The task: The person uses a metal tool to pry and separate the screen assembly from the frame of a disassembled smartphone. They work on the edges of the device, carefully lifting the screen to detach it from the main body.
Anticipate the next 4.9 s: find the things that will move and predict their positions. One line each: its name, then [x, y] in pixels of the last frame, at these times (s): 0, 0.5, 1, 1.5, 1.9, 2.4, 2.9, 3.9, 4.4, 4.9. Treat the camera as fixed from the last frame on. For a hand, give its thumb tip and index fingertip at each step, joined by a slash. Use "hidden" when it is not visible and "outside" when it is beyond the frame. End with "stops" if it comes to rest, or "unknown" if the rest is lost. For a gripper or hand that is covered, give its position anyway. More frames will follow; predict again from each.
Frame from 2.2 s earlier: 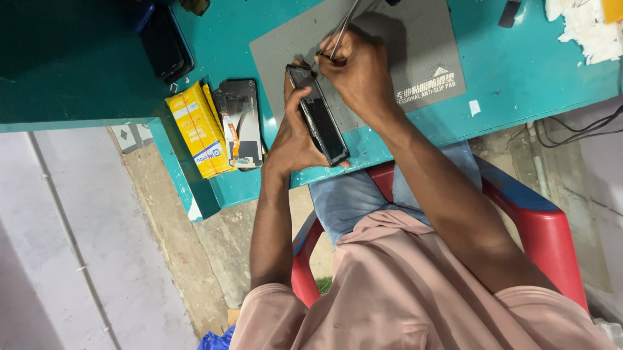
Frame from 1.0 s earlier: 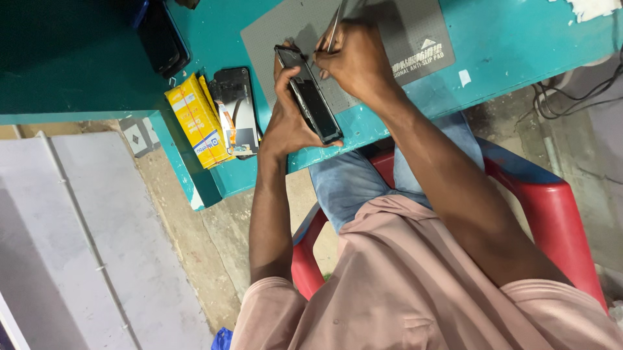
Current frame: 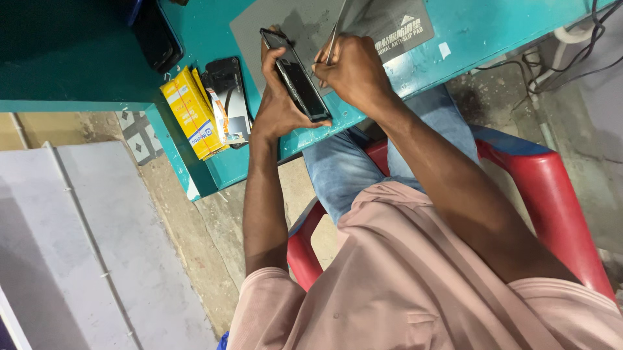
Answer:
black smartphone frame: [296, 77] [295, 74] [296, 75] [296, 74] [294, 73] [290, 72] [282, 39] [282, 40] [281, 46] [278, 48]
metal tweezers: [335, 37] [342, 49] [351, 62] [359, 69] [361, 70] [367, 58] [343, 15] [355, 70] [348, 89] [346, 98]
left hand: [332, 126]/[279, 48] [331, 124]/[278, 44] [333, 125]/[279, 45] [333, 125]/[279, 45] [333, 125]/[279, 44] [329, 121]/[270, 40] [325, 93]/[264, 9] [324, 95]/[260, 6] [317, 98]/[256, 15] [318, 102]/[254, 16]
right hand: [316, 66]/[320, 62] [321, 79]/[326, 79] [331, 92]/[336, 88] [337, 102]/[341, 99] [339, 105]/[344, 104] [340, 89]/[341, 95] [321, 45]/[324, 39] [329, 71]/[326, 54] [333, 83]/[328, 66] [332, 91]/[331, 77]

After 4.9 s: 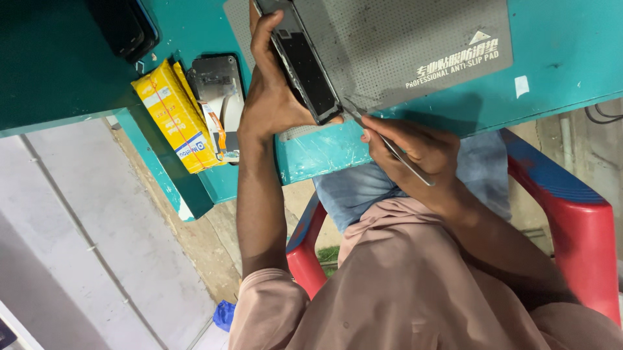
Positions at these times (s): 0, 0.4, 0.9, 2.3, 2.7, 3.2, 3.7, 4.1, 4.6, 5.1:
metal tweezers: [386, 145] [384, 145] [385, 145] [363, 115] [350, 94] [359, 96] [357, 112] [360, 107] [360, 107] [345, 85]
left hand: [343, 126]/[269, 23] [343, 123]/[268, 20] [341, 124]/[268, 21] [342, 117]/[273, 20] [340, 115]/[273, 20] [339, 122]/[272, 16] [340, 112]/[267, 22] [342, 121]/[268, 20] [342, 120]/[268, 19] [342, 114]/[269, 18]
right hand: [368, 131]/[369, 116] [365, 131]/[366, 117] [365, 130]/[366, 116] [343, 107]/[340, 89] [327, 85]/[326, 64] [330, 85]/[325, 74] [341, 111]/[336, 75] [351, 114]/[351, 83] [353, 115]/[353, 88] [336, 90]/[334, 61]

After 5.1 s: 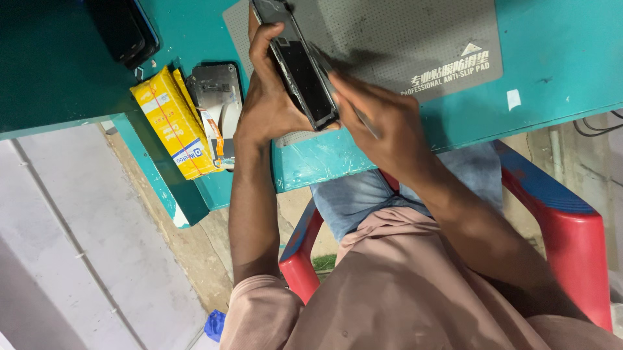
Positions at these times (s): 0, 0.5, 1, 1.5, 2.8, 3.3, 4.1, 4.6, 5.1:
black smartphone frame: [295, 64] [299, 62] [299, 62] [298, 62] [299, 62] [299, 65] [297, 66] [295, 68] [288, 81]
metal tweezers: [345, 95] [333, 58] [328, 60] [327, 56] [361, 124] [371, 151] [384, 159] stops
left hand: [342, 123]/[273, 31] [343, 126]/[277, 27] [341, 126]/[276, 28] [340, 122]/[275, 30] [343, 128]/[276, 24] [342, 129]/[273, 31] [341, 131]/[271, 36] [342, 132]/[269, 41] [334, 127]/[285, 79]
right hand: [336, 100]/[335, 73] [328, 69]/[324, 43] [321, 66]/[318, 37] [318, 60]/[313, 33] [354, 129]/[350, 103] [366, 155]/[360, 132] [379, 166]/[378, 141] stops

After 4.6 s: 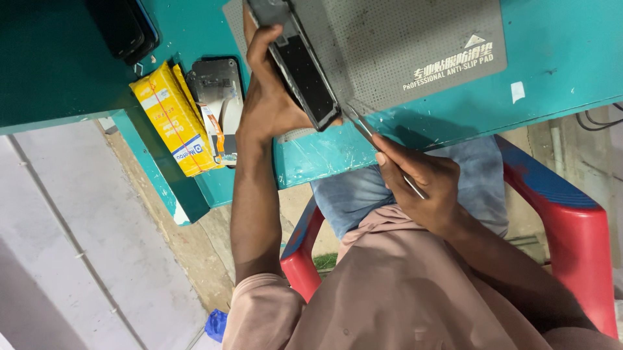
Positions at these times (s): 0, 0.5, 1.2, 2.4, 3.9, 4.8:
black smartphone frame: [294, 61] [287, 75] [293, 80] [287, 67] [300, 114] [275, 113]
metal tweezers: [385, 152] [384, 155] [384, 154] [378, 148] [416, 133] [379, 153]
left hand: [342, 126]/[267, 34] [333, 122]/[284, 73] [336, 121]/[293, 87] [345, 121]/[265, 49] [334, 159]/[250, 122] [324, 140]/[250, 134]
right hand: [379, 157]/[378, 133] [380, 160]/[380, 136] [380, 159]/[381, 136] [367, 150]/[368, 128] [398, 136]/[401, 112] [370, 157]/[371, 135]

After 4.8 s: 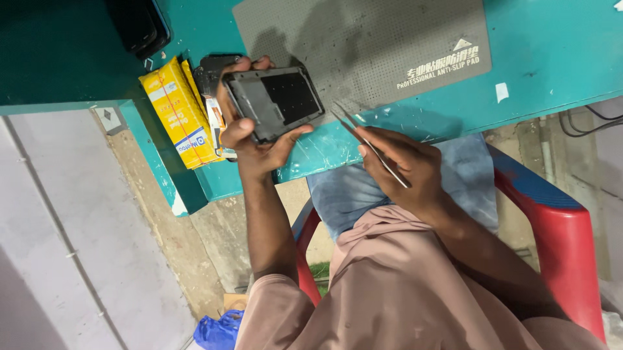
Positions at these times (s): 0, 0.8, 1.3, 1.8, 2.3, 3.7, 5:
metal tweezers: [371, 145] [363, 144] [359, 142] [352, 139] [363, 144] [360, 147] [368, 143]
left hand: [319, 132]/[251, 117] [317, 134]/[251, 117] [319, 134]/[257, 123] [316, 130]/[248, 111] [314, 130]/[245, 112] [315, 128]/[248, 107] [320, 135]/[257, 130]
right hand: [363, 149]/[363, 127] [355, 148]/[356, 127] [351, 144]/[351, 123] [344, 141]/[346, 123] [354, 147]/[355, 126] [349, 149]/[348, 128] [358, 143]/[355, 125]

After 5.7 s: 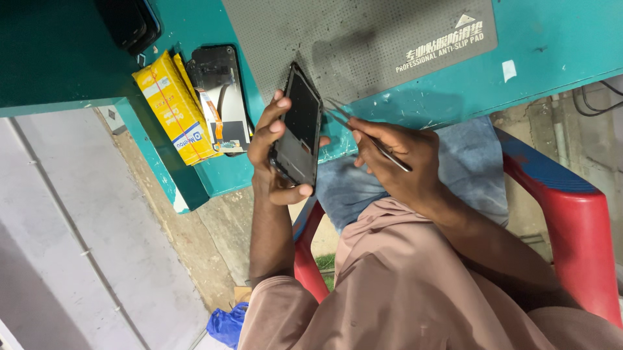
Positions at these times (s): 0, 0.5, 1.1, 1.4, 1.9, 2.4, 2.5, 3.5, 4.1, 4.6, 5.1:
black smartphone frame: [297, 128] [308, 129] [302, 132] [276, 120] [256, 101] [250, 97] [246, 90] [253, 72] [273, 61] [272, 64] [281, 56]
metal tweezers: [367, 135] [367, 132] [358, 133] [356, 135] [358, 142] [381, 126] [379, 100] [333, 32] [324, 46] [309, 18] [309, 18]
left hand: [315, 184]/[282, 122] [329, 187]/[297, 129] [327, 187]/[290, 137] [311, 153]/[244, 135] [306, 121]/[231, 120] [303, 115]/[224, 105] [300, 112]/[215, 100] [304, 102]/[209, 36] [320, 99]/[235, 27] [318, 104]/[238, 29] [317, 105]/[244, 21]
right hand: [357, 135]/[352, 120] [354, 132]/[350, 117] [347, 132]/[341, 114] [345, 135]/[342, 117] [349, 140]/[346, 115] [367, 121]/[360, 95] [370, 97]/[366, 68] [367, 53]/[322, 34] [327, 81]/[309, 37] [315, 117]/[286, 52] [309, 105]/[288, 45]

